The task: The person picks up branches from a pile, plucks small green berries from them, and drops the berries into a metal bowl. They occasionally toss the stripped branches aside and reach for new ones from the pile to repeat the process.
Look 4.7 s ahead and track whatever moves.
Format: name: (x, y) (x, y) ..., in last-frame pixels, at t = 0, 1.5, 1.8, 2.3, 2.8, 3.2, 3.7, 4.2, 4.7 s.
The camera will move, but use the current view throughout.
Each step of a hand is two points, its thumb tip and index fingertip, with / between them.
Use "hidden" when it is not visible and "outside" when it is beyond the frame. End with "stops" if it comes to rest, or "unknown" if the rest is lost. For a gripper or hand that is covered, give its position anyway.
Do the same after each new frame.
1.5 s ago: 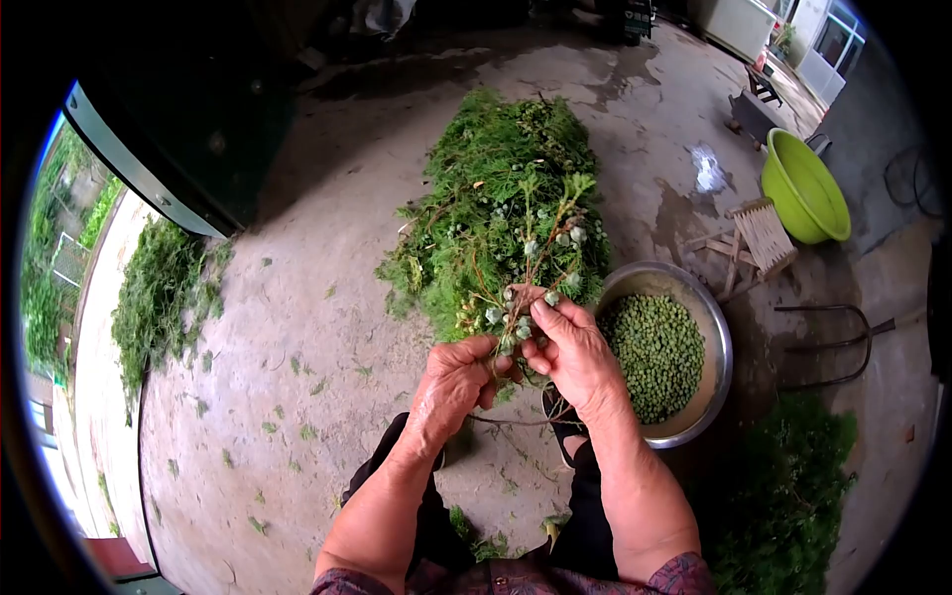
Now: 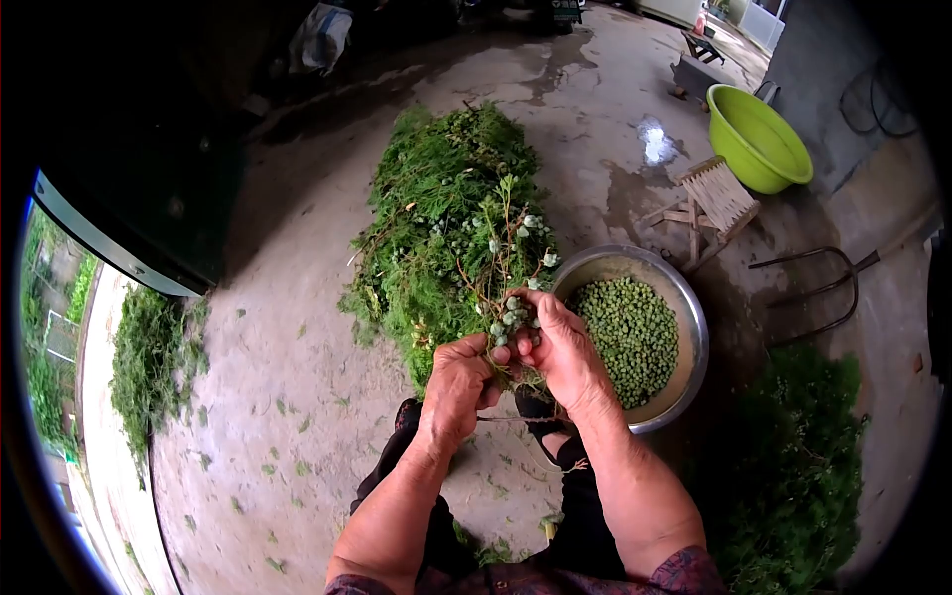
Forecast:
reddish cypress twig with berries: (501, 297) (542, 301) (531, 302) (507, 304) (467, 304) (469, 312) (500, 322) (500, 326) (503, 342)
left hand: (504, 349)/(507, 357) (545, 340)/(550, 344) (536, 340)/(543, 349) (495, 352)/(506, 358) (474, 342)/(485, 348) (473, 351)/(482, 363) (488, 369)/(500, 373) (494, 368)/(505, 376) (500, 383)/(507, 392)
right hand: (538, 300)/(516, 296) (684, 307)/(681, 300) (721, 283)/(713, 266) (500, 340)/(510, 318) (501, 319)/(496, 308) (472, 332)/(473, 317) (584, 284)/(581, 279) (548, 340)/(557, 286) (592, 284)/(591, 273)

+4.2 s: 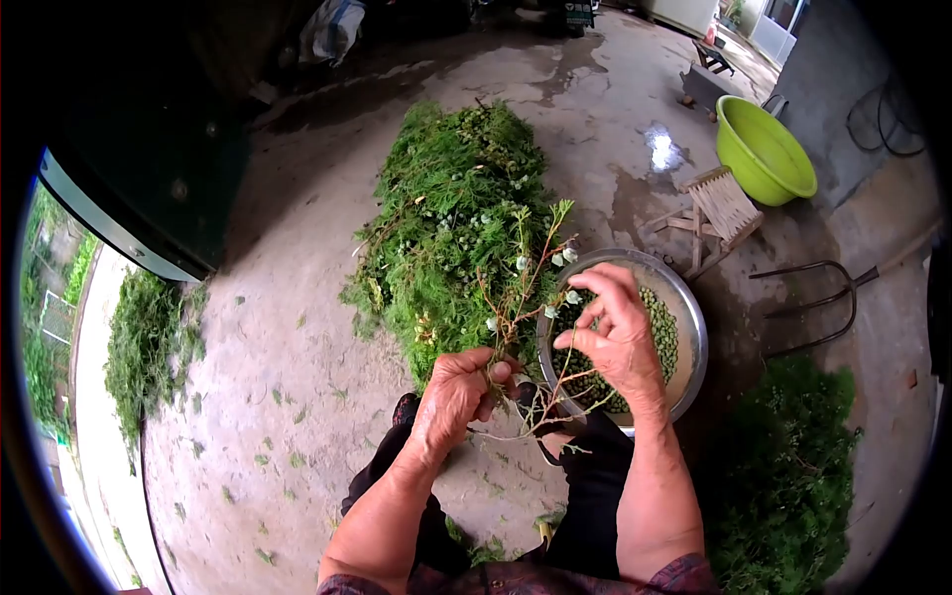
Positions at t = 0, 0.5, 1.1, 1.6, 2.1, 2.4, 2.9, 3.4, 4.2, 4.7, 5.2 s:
reddish cypress twig with berries: (515, 321) (514, 338) (520, 345) (537, 335) (537, 344) (546, 346) (547, 348) (519, 340) (347, 503) (70, 419) hidden
left hand: (507, 363)/(517, 371) (513, 378)/(519, 387) (516, 389)/(519, 397) (512, 390)/(521, 395) (512, 394)/(518, 398) (518, 395)/(525, 399) (518, 391)/(515, 403) (501, 383)/(503, 381) (366, 522)/(362, 524) (111, 451)/(110, 439) (483, 420)/(496, 416)
right hand: (562, 336)/(574, 283) (606, 284)/(605, 273) (554, 315)/(543, 302) (605, 293)/(610, 275) (653, 284)/(653, 276) (628, 291)/(608, 289) (617, 300)/(611, 286) (648, 296)/(645, 283) (605, 301)/(602, 288) (544, 319)/(543, 307) (485, 341)/(484, 336)

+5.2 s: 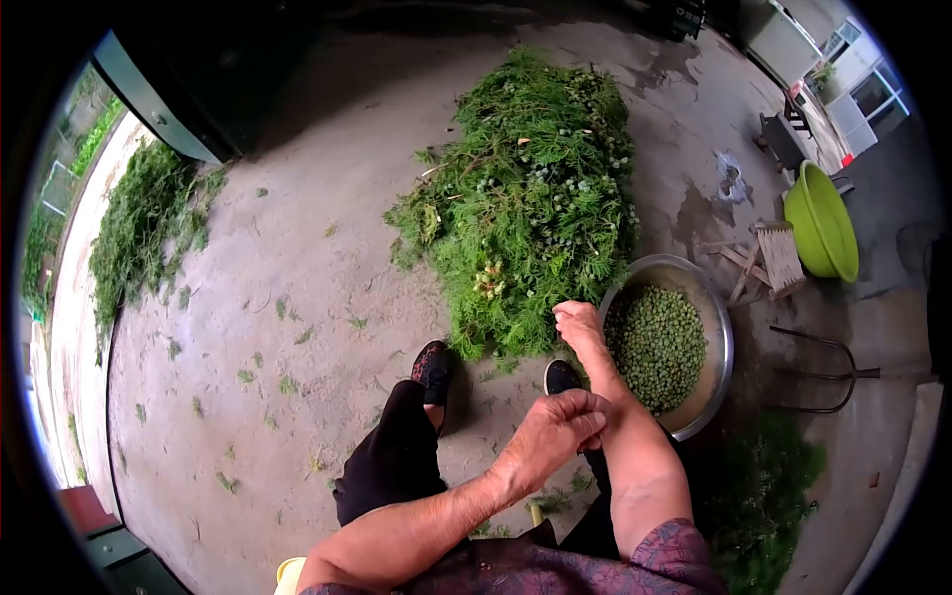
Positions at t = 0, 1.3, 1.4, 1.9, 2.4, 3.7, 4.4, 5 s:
green cypress branch with berry clusters: (547, 245) (565, 236) (552, 234) (478, 210) (443, 201) (600, 235) (624, 245) (618, 275)
leafy green cypress sprig: hidden (597, 245) (587, 248) (551, 294) (646, 260) hidden hidden hidden
left hand: (604, 414)/(611, 411) (523, 308)/(516, 296) (540, 302)/(524, 294) (523, 281)/(511, 252) (519, 281)/(496, 224) (587, 309)/(586, 315) (614, 323)/(612, 323) (593, 331)/(574, 331)
right hand: (558, 313)/(557, 307) (596, 293)/(594, 314) (596, 307)/(593, 327) (567, 371)/(576, 355) (622, 297)/(605, 285) (600, 307)/(608, 286) (637, 303)/(623, 312) (728, 323)/(741, 305)

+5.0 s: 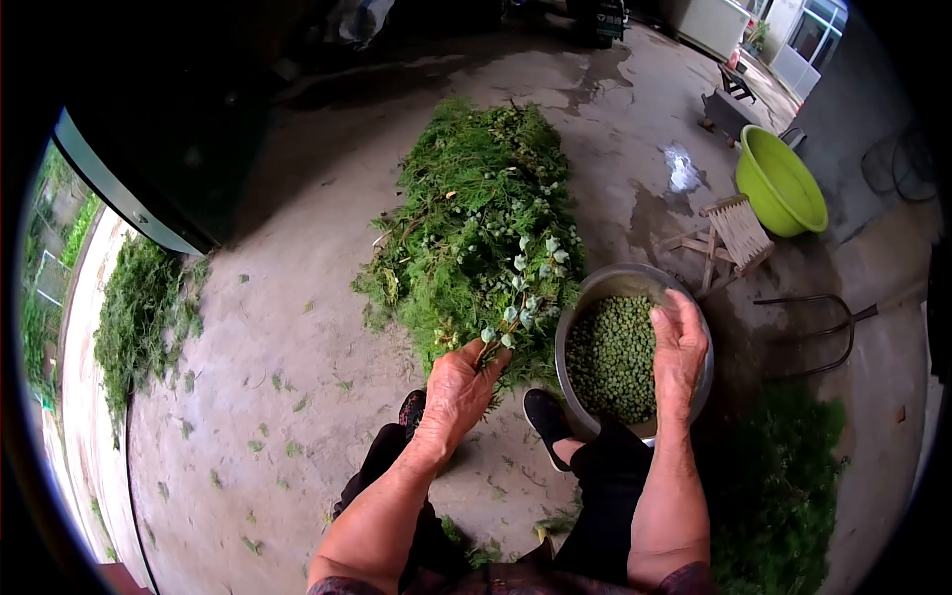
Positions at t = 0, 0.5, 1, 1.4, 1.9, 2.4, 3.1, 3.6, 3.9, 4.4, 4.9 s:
green cypress branch with berry clusters: (519, 302) (569, 336) (565, 327) (547, 337) (537, 332) (489, 307) (536, 370) (552, 387) (569, 402) (558, 397) (557, 408)
left hand: (504, 356)/(492, 359) (534, 372)/(527, 368) (515, 364)/(515, 362) (505, 366)/(503, 363) (491, 368)/(488, 363) (477, 350)/(472, 336) (515, 398)/(508, 395) (526, 404)/(523, 403) (545, 425)/(543, 419) (522, 425)/(522, 419) (525, 429)/(527, 423)
right hand: (648, 317)/(661, 296) (572, 371)/(562, 352) (556, 386)/(556, 378) (540, 382)/(532, 388) (505, 406)/(510, 431) (614, 366)/(623, 356) (533, 385)/(560, 318) (564, 356)/(587, 358) (599, 319)/(616, 346) (654, 320)/(654, 299) (563, 384)/(560, 373)

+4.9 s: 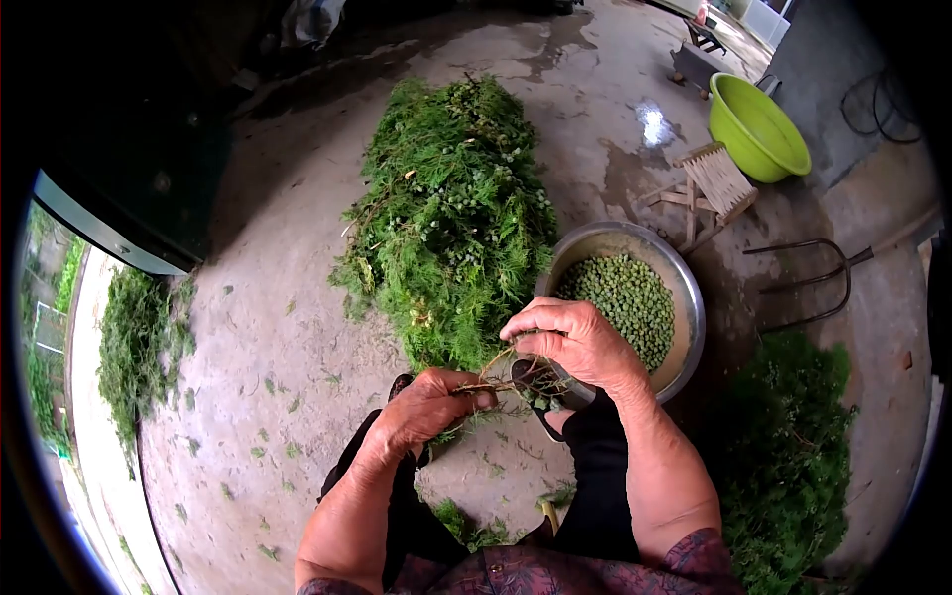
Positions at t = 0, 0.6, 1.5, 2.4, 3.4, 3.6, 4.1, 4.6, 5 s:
green cypress branch with berry clusters: (518, 375) (510, 350) (526, 342) (508, 326) (491, 325) (487, 322) (458, 310) (506, 437) hidden
left hand: (488, 400)/(492, 394) (485, 380)/(483, 387) (496, 375)/(498, 372) (487, 356)/(490, 364) (471, 355)/(480, 368) (476, 352)/(485, 363) (452, 337)/(461, 352) (473, 446)/(498, 432) (142, 386)/(127, 364)
right hand: (517, 348)/(513, 336) (550, 321)/(561, 294) (593, 282)/(586, 286) (563, 291)/(551, 298) (573, 295)/(566, 293) (521, 323)/(509, 321) (656, 296)/(660, 276) (654, 275)/(654, 263) (651, 301)/(649, 293)

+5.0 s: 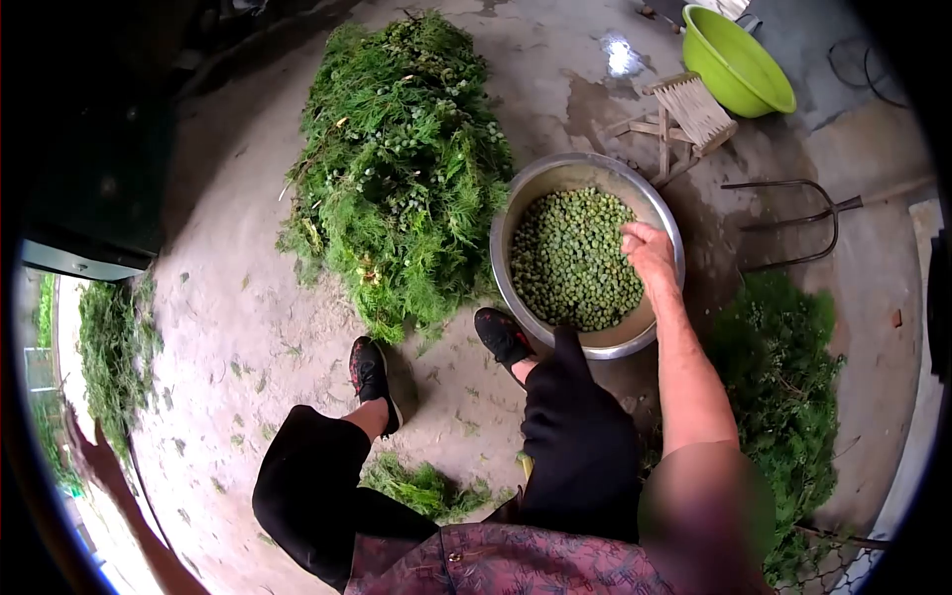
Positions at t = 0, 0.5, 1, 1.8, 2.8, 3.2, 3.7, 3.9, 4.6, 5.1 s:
long-stemmed leafy cypress branch: hidden hidden hidden hidden (351, 167) (355, 198) (372, 239) (363, 235) (401, 234) (383, 245)
left hand: (107, 409)/(90, 391) (402, 406)/(405, 366) (421, 417)/(425, 381) (442, 422)/(449, 402) (392, 406)/(387, 392) (398, 407)/(393, 392) (404, 403)/(398, 390) (400, 399)/(396, 388) (373, 376)/(374, 361) (279, 317)/(283, 304)
right hand: (622, 240)/(620, 231) (587, 267)/(586, 257) (548, 246)/(544, 239) (430, 227)/(430, 233) (359, 227)/(352, 178) (378, 237)/(367, 207) (397, 286)/(386, 251) (381, 288)/(376, 254) (401, 205)/(407, 204) (372, 232)/(378, 236)

